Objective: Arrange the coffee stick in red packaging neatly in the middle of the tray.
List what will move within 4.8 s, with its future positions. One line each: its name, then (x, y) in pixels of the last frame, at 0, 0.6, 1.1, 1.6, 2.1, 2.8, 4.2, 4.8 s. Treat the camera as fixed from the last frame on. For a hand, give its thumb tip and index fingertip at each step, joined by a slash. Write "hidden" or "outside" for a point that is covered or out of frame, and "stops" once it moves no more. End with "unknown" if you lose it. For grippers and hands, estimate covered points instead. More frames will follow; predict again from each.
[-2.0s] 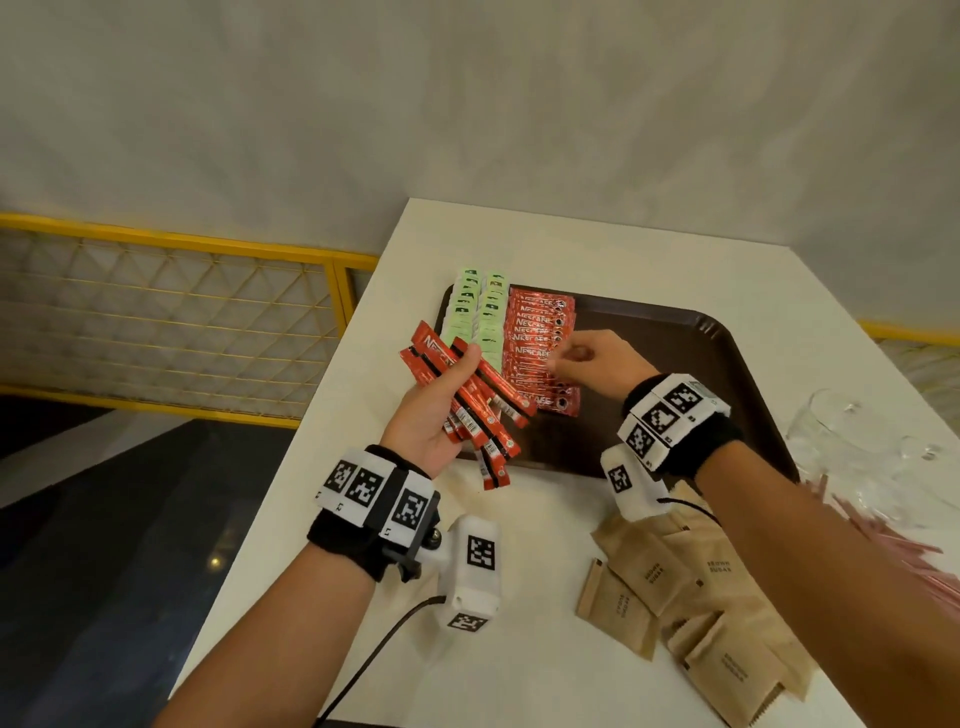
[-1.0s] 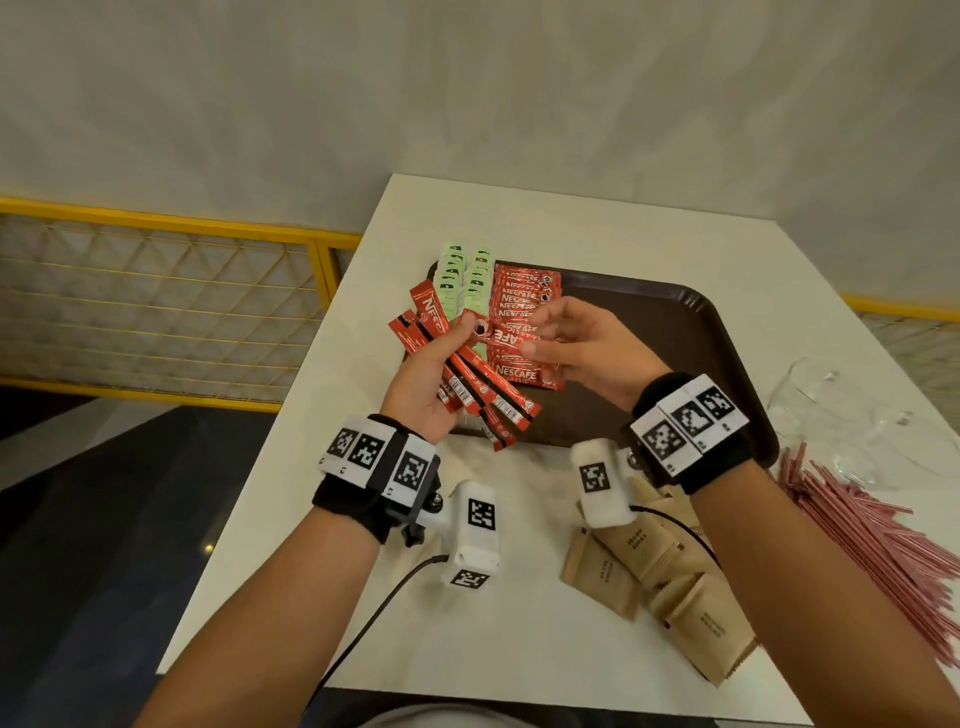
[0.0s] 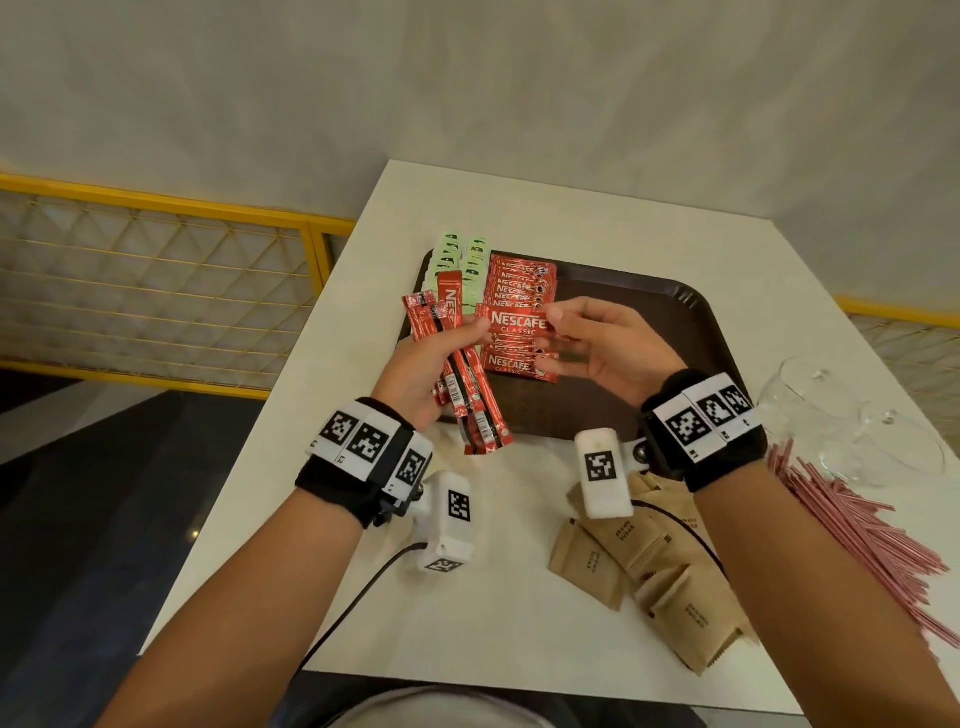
bunch of red coffee sticks: (458, 365) (427, 355) (424, 357) (442, 359) (445, 357) (445, 362) (420, 360) (422, 361)
red Nescafe coffee stick: (525, 323) (535, 372) (519, 370) (522, 376) hidden hidden hidden hidden
red Nescafe coffee stick: hidden hidden hidden (484, 371) (502, 370) (504, 349) (525, 391) (520, 389)
left hand: (493, 326)/(492, 323) (452, 315)/(448, 313) (443, 317)/(447, 315) (452, 317)/(457, 326) (459, 317)/(460, 309) (483, 334)/(481, 323) (456, 329)/(456, 320) (451, 322)/(454, 323)
right hand: (548, 316)/(540, 316) (539, 375)/(541, 364) (519, 371)/(523, 360) (523, 365)/(522, 353) (487, 354)/(493, 356) (497, 374)/(504, 355) (519, 389)/(515, 381) (512, 376)/(506, 372)

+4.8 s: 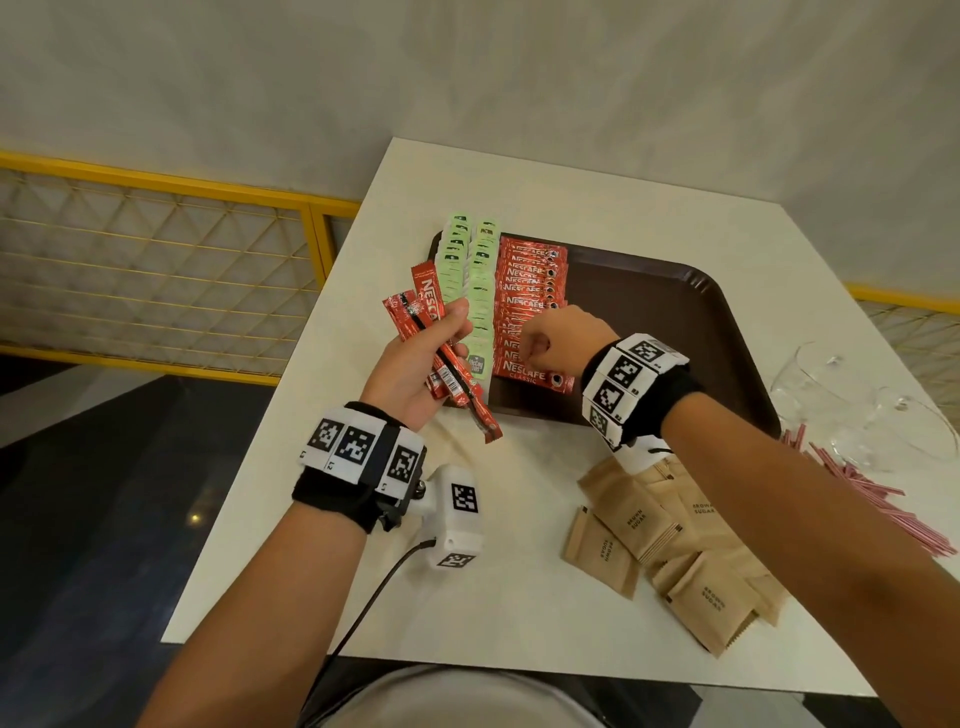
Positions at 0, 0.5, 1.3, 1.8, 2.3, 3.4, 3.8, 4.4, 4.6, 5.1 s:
bunch of red coffee sticks: (438, 345) (429, 332) (438, 338) (467, 343) (448, 342) (440, 341) (473, 357) (443, 357) (431, 354) (429, 352)
red Nescafe coffee stick: (470, 395) (489, 388) (528, 336) (536, 346) (547, 355) (529, 365) (542, 370) hidden hidden hidden
red Nescafe coffee stick: hidden hidden (445, 305) (484, 311) (458, 311) (445, 313) (486, 312) (525, 350) (542, 397) (536, 376)
left hand: (469, 306)/(471, 306) (442, 292)/(457, 297) (485, 319)/(480, 310) (517, 318)/(515, 308) (490, 311)/(487, 309) (461, 297)/(473, 306) (480, 295)/(513, 295) (476, 311)/(480, 310) (464, 305)/(466, 310) (463, 302)/(465, 306)
right hand: (526, 361)/(519, 356) (484, 396)/(489, 382) (528, 349)/(535, 329) (532, 335)/(536, 323) (539, 351)/(541, 351) (518, 356)/(521, 354) (477, 342)/(487, 356) (525, 355)/(532, 353) (548, 397)/(547, 389) (544, 377)/(547, 369)

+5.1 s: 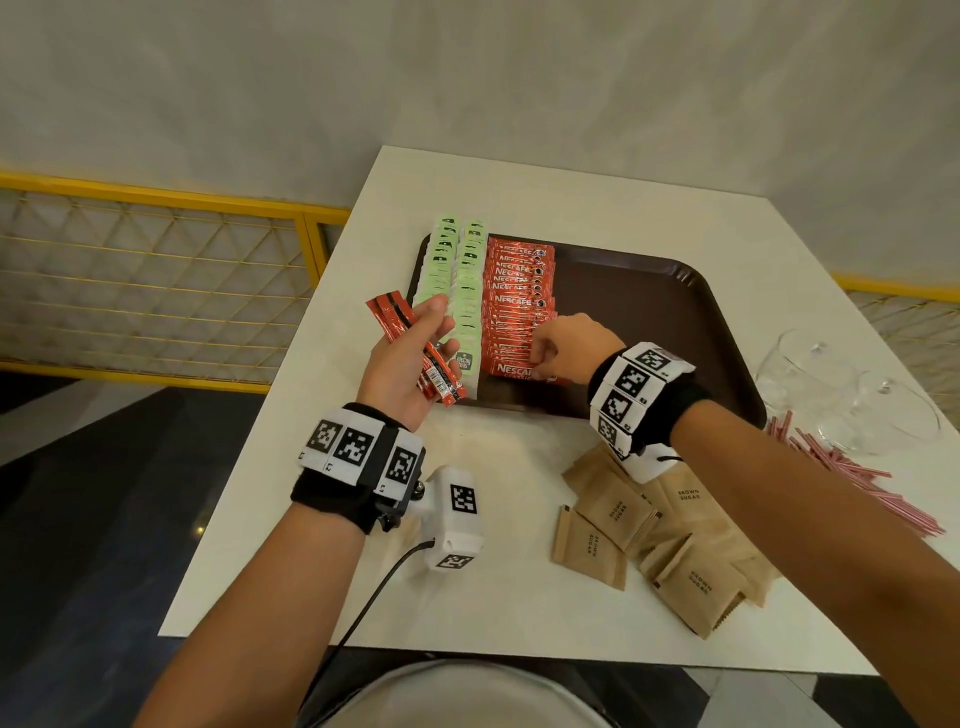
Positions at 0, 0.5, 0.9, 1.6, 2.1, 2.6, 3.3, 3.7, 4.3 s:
bunch of red coffee sticks: (415, 348) (430, 350) (443, 347) (428, 342) (423, 345) (444, 344) (421, 345) (420, 352) (432, 351)
red Nescafe coffee stick: hidden hidden hidden (486, 302) (476, 327) (513, 309) (525, 377) stops
left hand: (447, 299)/(449, 303) (450, 297)/(464, 312) (450, 303)/(464, 316) (466, 304)/(468, 296) (457, 309)/(461, 299) (497, 335)/(497, 310) (447, 306)/(452, 312) (440, 308)/(454, 321) (439, 300)/(467, 307)
right hand: (531, 372)/(534, 363) (524, 368)/(524, 358) (517, 354)/(522, 349) (493, 332)/(517, 327) (486, 345)/(488, 327) (498, 318)/(488, 297) (522, 377)/(517, 364) (516, 377)/(514, 364) (495, 358)/(501, 349)

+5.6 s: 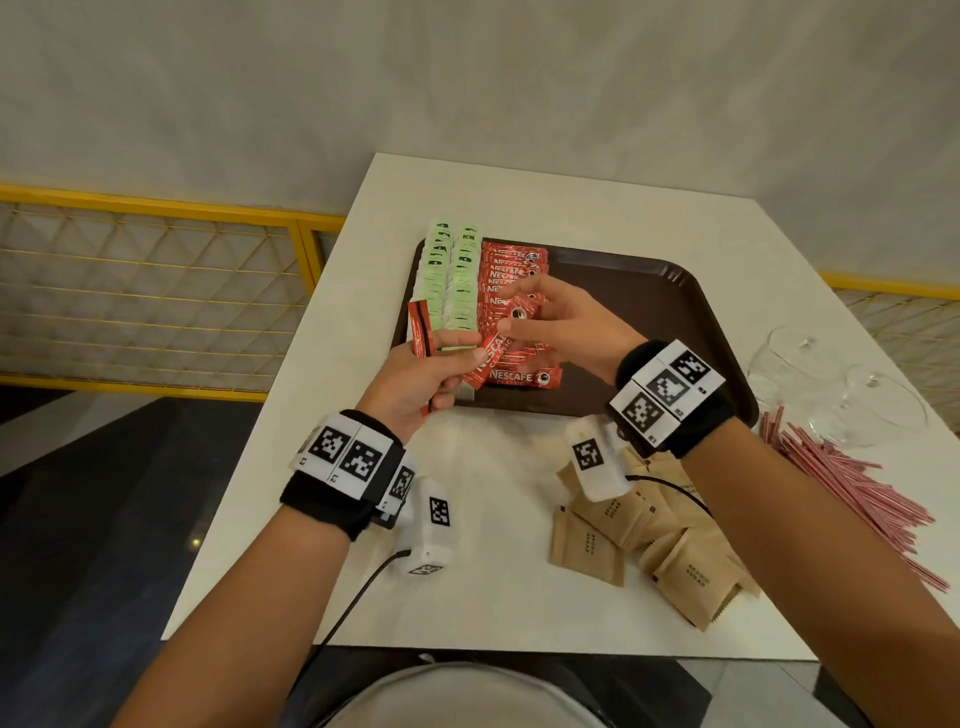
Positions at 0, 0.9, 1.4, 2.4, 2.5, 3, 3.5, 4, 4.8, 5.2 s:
red Nescafe coffee stick: (498, 342) (521, 387) (516, 379) hidden hidden hidden hidden hidden hidden hidden
red Nescafe coffee stick: (423, 348) (445, 353) (462, 362) (533, 391) (536, 394) (530, 397) stops
left hand: (483, 356)/(482, 342) (445, 346)/(476, 328) (455, 375)/(469, 344) (532, 416)/(518, 346) (542, 439)/(519, 358) (544, 451)/(516, 380) (566, 450)/(526, 375) (579, 436)/(527, 369) (543, 363)/(524, 323) (548, 354)/(526, 320)
right hand: (499, 329)/(494, 296) (519, 386)/(519, 377) (512, 372)/(517, 365) (542, 398)/(538, 383) (536, 400)/(534, 384) (524, 380)/(524, 365) (570, 391)/(568, 375) (577, 385)/(570, 372) (576, 290)/(542, 315) (571, 261)/(551, 294)

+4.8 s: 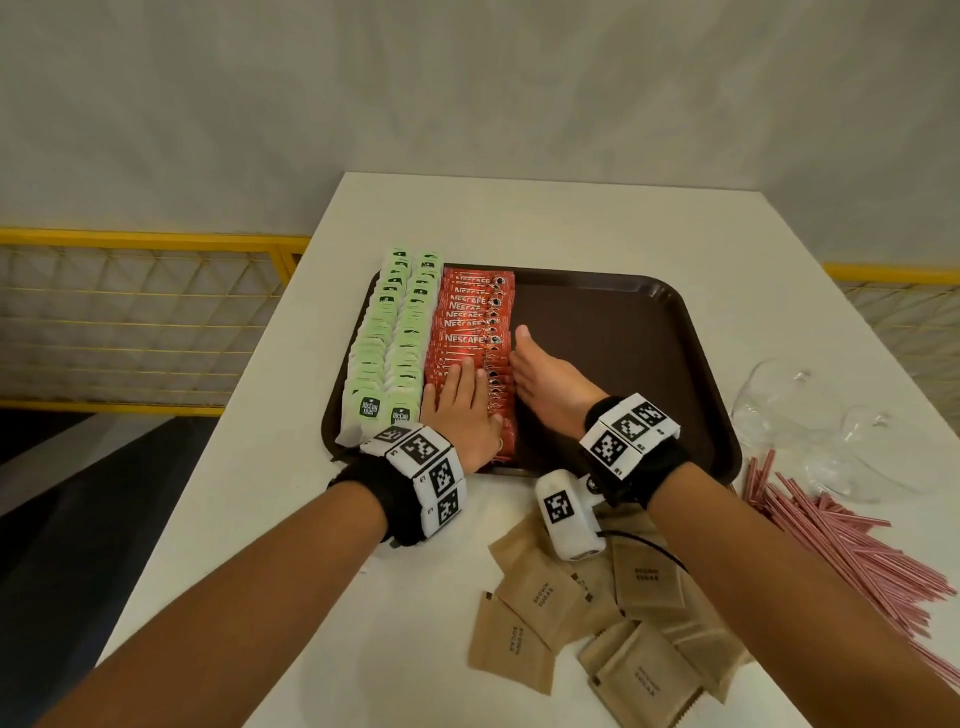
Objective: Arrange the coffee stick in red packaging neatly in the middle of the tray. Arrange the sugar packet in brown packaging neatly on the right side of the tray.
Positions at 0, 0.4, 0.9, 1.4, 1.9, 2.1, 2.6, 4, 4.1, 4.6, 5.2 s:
left hand: (496, 410)/(479, 364) (502, 401)/(482, 360) (515, 361)/(487, 316) (452, 450)/(468, 452) (453, 446)/(467, 433) (469, 444)/(471, 403) (489, 460)/(478, 413) (502, 343)/(471, 317) (498, 347)/(467, 325) (504, 348)/(479, 324) (545, 487)/(529, 431)
right hand: (524, 332)/(497, 356) (520, 299)/(509, 330) (553, 293)/(555, 298) (520, 421)/(504, 424) (516, 437)/(501, 429) (527, 431)/(515, 398) (517, 447)/(505, 411) (527, 294)/(511, 314) (520, 287)/(501, 319) (514, 268)/(494, 308) (549, 420)/(519, 391)

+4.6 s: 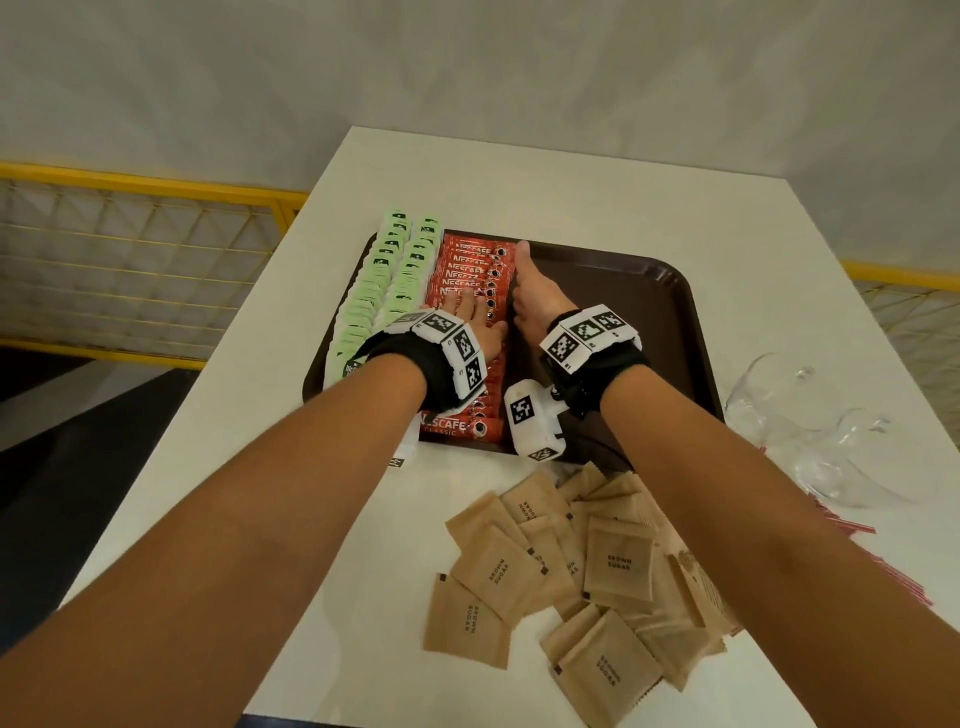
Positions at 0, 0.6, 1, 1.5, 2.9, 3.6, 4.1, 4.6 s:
bunch of brown sugar packets: (526, 549) (526, 549) (547, 534) (548, 530) (485, 424) (417, 363) (405, 352) (415, 356)
brown sugar packet: hidden hidden hidden hidden hidden hidden (415, 347) (444, 340)
left hand: (499, 321)/(476, 295) (521, 465)/(513, 407) (521, 620)/(491, 494) (519, 585)/(501, 512) (457, 358)/(509, 358) (423, 347)/(421, 298) (388, 340)/(390, 272) (423, 330)/(424, 292)
right hand: (515, 237)/(492, 279) (531, 397)/(504, 365) (604, 609)/(553, 481) (596, 563)/(584, 490) (503, 435)/(480, 397) (429, 366)/(419, 321) (413, 343)/(409, 308) (445, 327)/(445, 325)

